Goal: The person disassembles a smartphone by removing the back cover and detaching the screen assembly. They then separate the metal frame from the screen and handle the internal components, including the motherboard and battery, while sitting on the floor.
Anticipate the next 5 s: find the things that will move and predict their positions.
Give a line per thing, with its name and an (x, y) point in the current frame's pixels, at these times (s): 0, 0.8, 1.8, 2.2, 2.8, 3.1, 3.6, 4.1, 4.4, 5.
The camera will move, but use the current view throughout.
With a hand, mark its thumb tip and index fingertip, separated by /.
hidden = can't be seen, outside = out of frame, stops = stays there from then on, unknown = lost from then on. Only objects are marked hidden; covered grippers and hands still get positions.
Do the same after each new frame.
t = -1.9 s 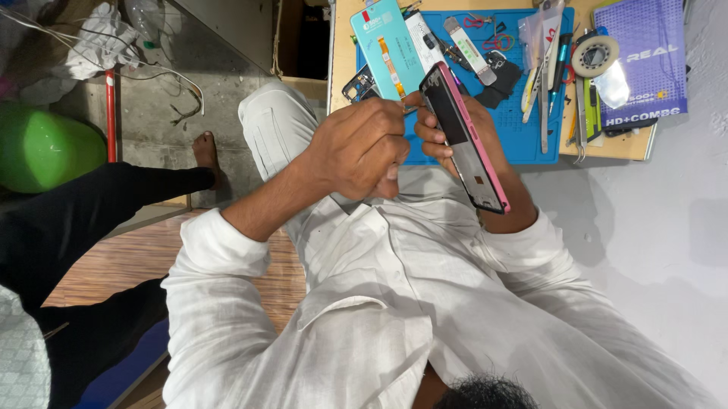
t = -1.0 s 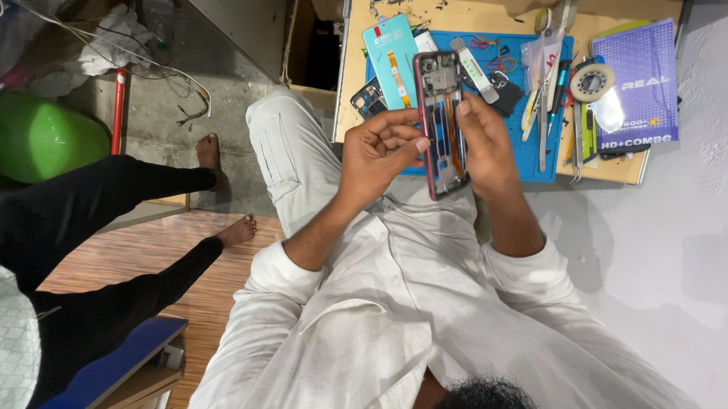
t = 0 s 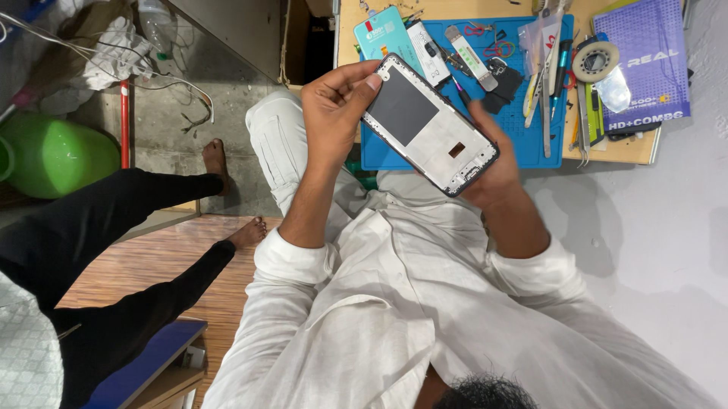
pink phone outer frame: (429, 125) (427, 131) (423, 153) (430, 150) (431, 150) (430, 138) (390, 143) (393, 153) (395, 160) (399, 163)
phone inner chassis with motherboard: (429, 125) (425, 136) (423, 159) (428, 158) (430, 158) (428, 144) (390, 143) (393, 154) (395, 161) (399, 164)
left hand: (374, 80)/(378, 64) (393, 128)/(385, 94) (410, 163)/(405, 142) (414, 159)/(412, 132) (406, 155)/(407, 138) (410, 149)/(393, 78) (401, 135)/(360, 80) (410, 149)/(368, 90) (405, 155)/(375, 96) (408, 158)/(377, 103)
right hand: (480, 102)/(427, 108) (451, 145)/(455, 127) (434, 162)/(444, 148) (441, 158)/(453, 142) (441, 158)/(449, 137) (446, 147)/(451, 130) (433, 135)/(432, 101) (424, 154)/(434, 106) (428, 159)/(452, 108) (427, 159)/(459, 108)

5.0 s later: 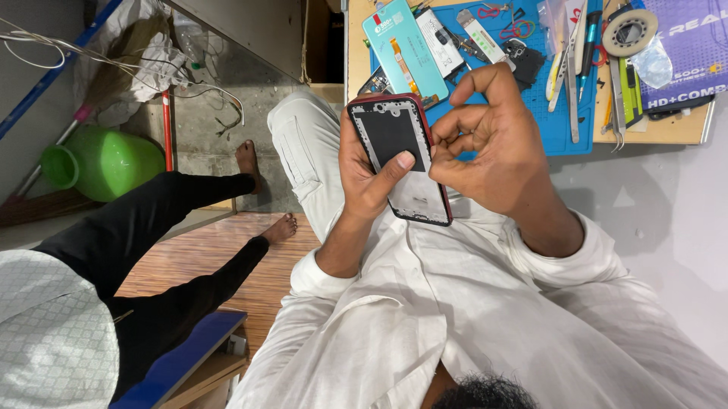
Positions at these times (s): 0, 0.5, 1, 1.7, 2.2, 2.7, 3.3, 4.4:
pink phone outer frame: (402, 159) (401, 162) (400, 166) (401, 152) (410, 130) (403, 133) (410, 130) (424, 116)
phone inner chassis with motherboard: (402, 160) (401, 163) (400, 167) (401, 154) (408, 131) (402, 133) (409, 128) (424, 113)
left hand: (410, 154)/(379, 99) (408, 157)/(380, 104) (406, 161)/(382, 101) (410, 145)/(377, 98) (421, 137)/(356, 79) (429, 152)/(359, 71) (426, 157)/(371, 66) (430, 146)/(414, 42)
right hand: (431, 154)/(460, 99) (429, 156)/(465, 100) (430, 160)/(465, 106) (442, 144)/(465, 91) (436, 128)/(464, 77) (429, 122)/(425, 72) (455, 97)/(448, 85) (481, 71)/(464, 53)

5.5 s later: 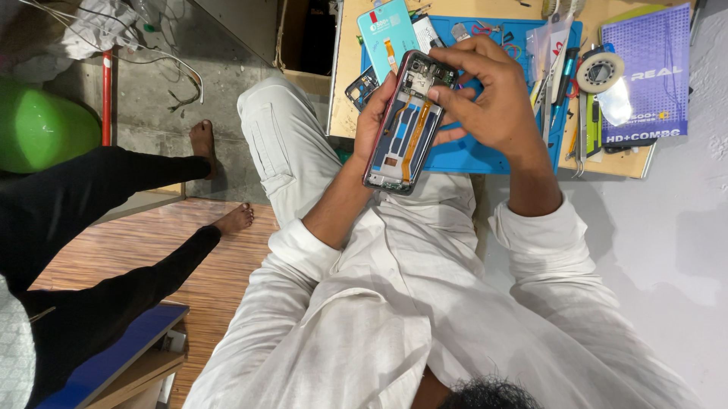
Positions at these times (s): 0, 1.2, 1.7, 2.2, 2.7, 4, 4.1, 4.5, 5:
pink phone outer frame: (409, 123) (409, 125) (408, 137) (413, 151) (414, 156) (412, 150) (413, 149) (415, 140) (416, 137)
phone inner chassis with motherboard: (409, 123) (410, 126) (410, 138) (413, 152) (414, 157) (414, 151) (414, 150) (417, 140) (416, 137)
left hand: (387, 73)/(441, 64) (392, 81)/(431, 58) (405, 86)/(443, 85) (417, 99)/(460, 101) (420, 97)/(468, 111) (411, 93)/(452, 88) (409, 94)/(449, 88) (408, 93)/(442, 77) (400, 90)/(441, 91)
right hand: (435, 97)/(434, 54) (422, 110)/(418, 97) (425, 116)/(426, 109) (434, 130)/(435, 121) (438, 133)/(439, 120) (423, 120)/(431, 112) (422, 123)/(431, 110) (439, 116)/(454, 69) (431, 80)/(435, 69)

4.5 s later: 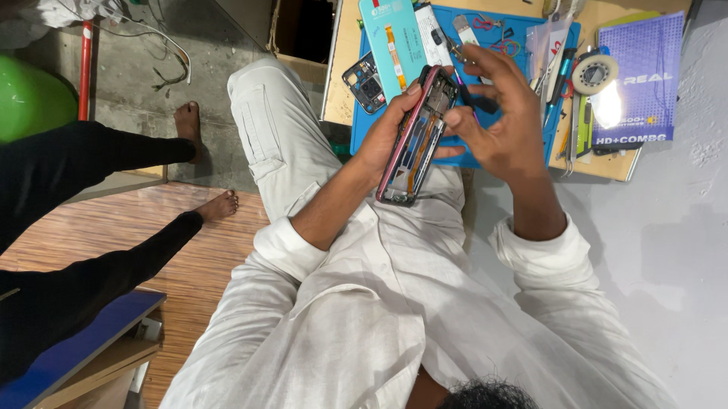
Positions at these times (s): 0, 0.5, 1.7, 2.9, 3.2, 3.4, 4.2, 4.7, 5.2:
pink phone outer frame: (416, 136) (417, 133) (587, 138) (472, 157) (476, 158) (476, 163) (463, 163) (471, 167) (461, 157)
phone inner chassis with motherboard: (419, 136) (418, 133) (420, 92) (431, 87) stops
left hand: (413, 88)/(447, 74) (403, 85)/(445, 88) (410, 65)/(392, 26) (403, 188)/(421, 80) (424, 205)/(421, 97) (429, 210)/(424, 104) (413, 208)/(410, 96) (422, 214)/(414, 104) (421, 204)/(404, 104)
right hand: (447, 112)/(463, 66) (437, 76)/(441, 65) (566, 62)/(536, 50) (572, 119)/(560, 119) (485, 135)/(495, 120) (462, 117)/(459, 110) (516, 128)/(525, 137) (449, 127)/(456, 117) (469, 139)/(476, 135)

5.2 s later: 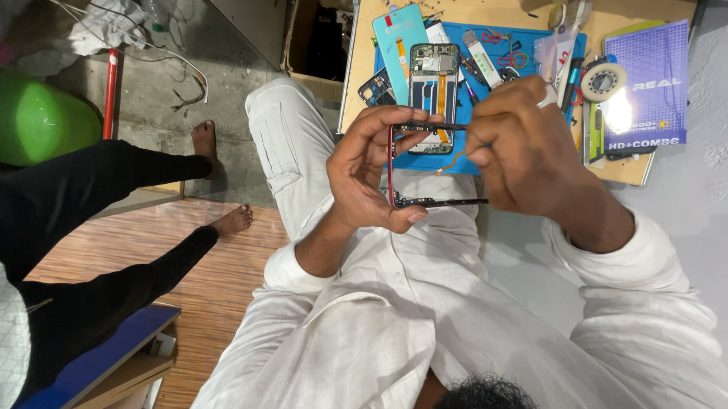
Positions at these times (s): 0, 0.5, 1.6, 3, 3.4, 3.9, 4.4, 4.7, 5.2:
pink phone outer frame: (461, 164) (464, 162) (457, 160) (467, 161) (457, 159) (447, 155) (432, 149) (428, 150) (422, 149)
left hand: (425, 210)/(405, 116) (403, 203)/(390, 102) (422, 209)/(398, 113) (382, 141)/(384, 83) (377, 112)/(375, 88) (369, 102)/(379, 81) (367, 90)/(387, 78) (362, 88)/(384, 74) (351, 90)/(377, 79)
right hand: (468, 147)/(475, 143) (614, 89)/(638, 73) (471, 153)/(487, 141) (521, 130)/(517, 114) (504, 139)/(506, 127) (495, 134)/(495, 125) (479, 140)/(481, 126) (477, 141)/(478, 129) (474, 147)/(472, 136)

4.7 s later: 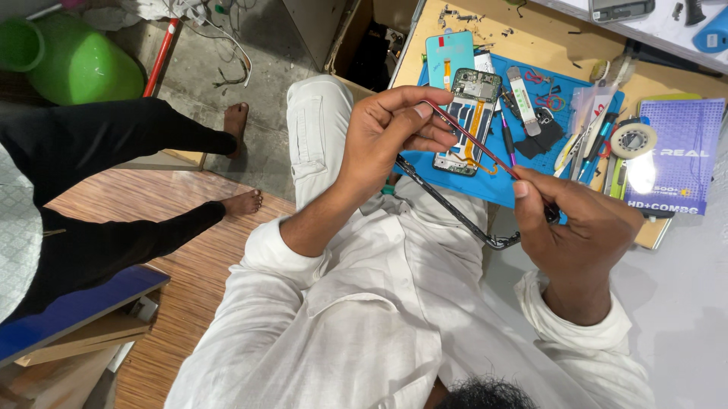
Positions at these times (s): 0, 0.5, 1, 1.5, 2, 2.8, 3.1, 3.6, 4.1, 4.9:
pink phone outer frame: (473, 174) (468, 172) (465, 166) (456, 168) (454, 167) (470, 158) (463, 156) (464, 145) (411, 149) (392, 186)
left hand: (424, 104)/(447, 96) (414, 103)/(440, 99) (413, 114)/(426, 83) (408, 104)/(425, 86) (403, 102)/(422, 85) (376, 105)/(419, 68) (389, 128)/(408, 79) (381, 119)/(396, 90) (342, 105)/(392, 59) (363, 108)/(428, 105)
right hand: (525, 176)/(528, 164) (517, 181)/(518, 170) (520, 177)/(521, 173) (509, 185)/(511, 175) (504, 187)/(506, 177) (544, 169)/(536, 170) (535, 161)/(530, 158) (515, 151)/(513, 139) (450, 175)/(452, 158) (418, 138)/(388, 119)

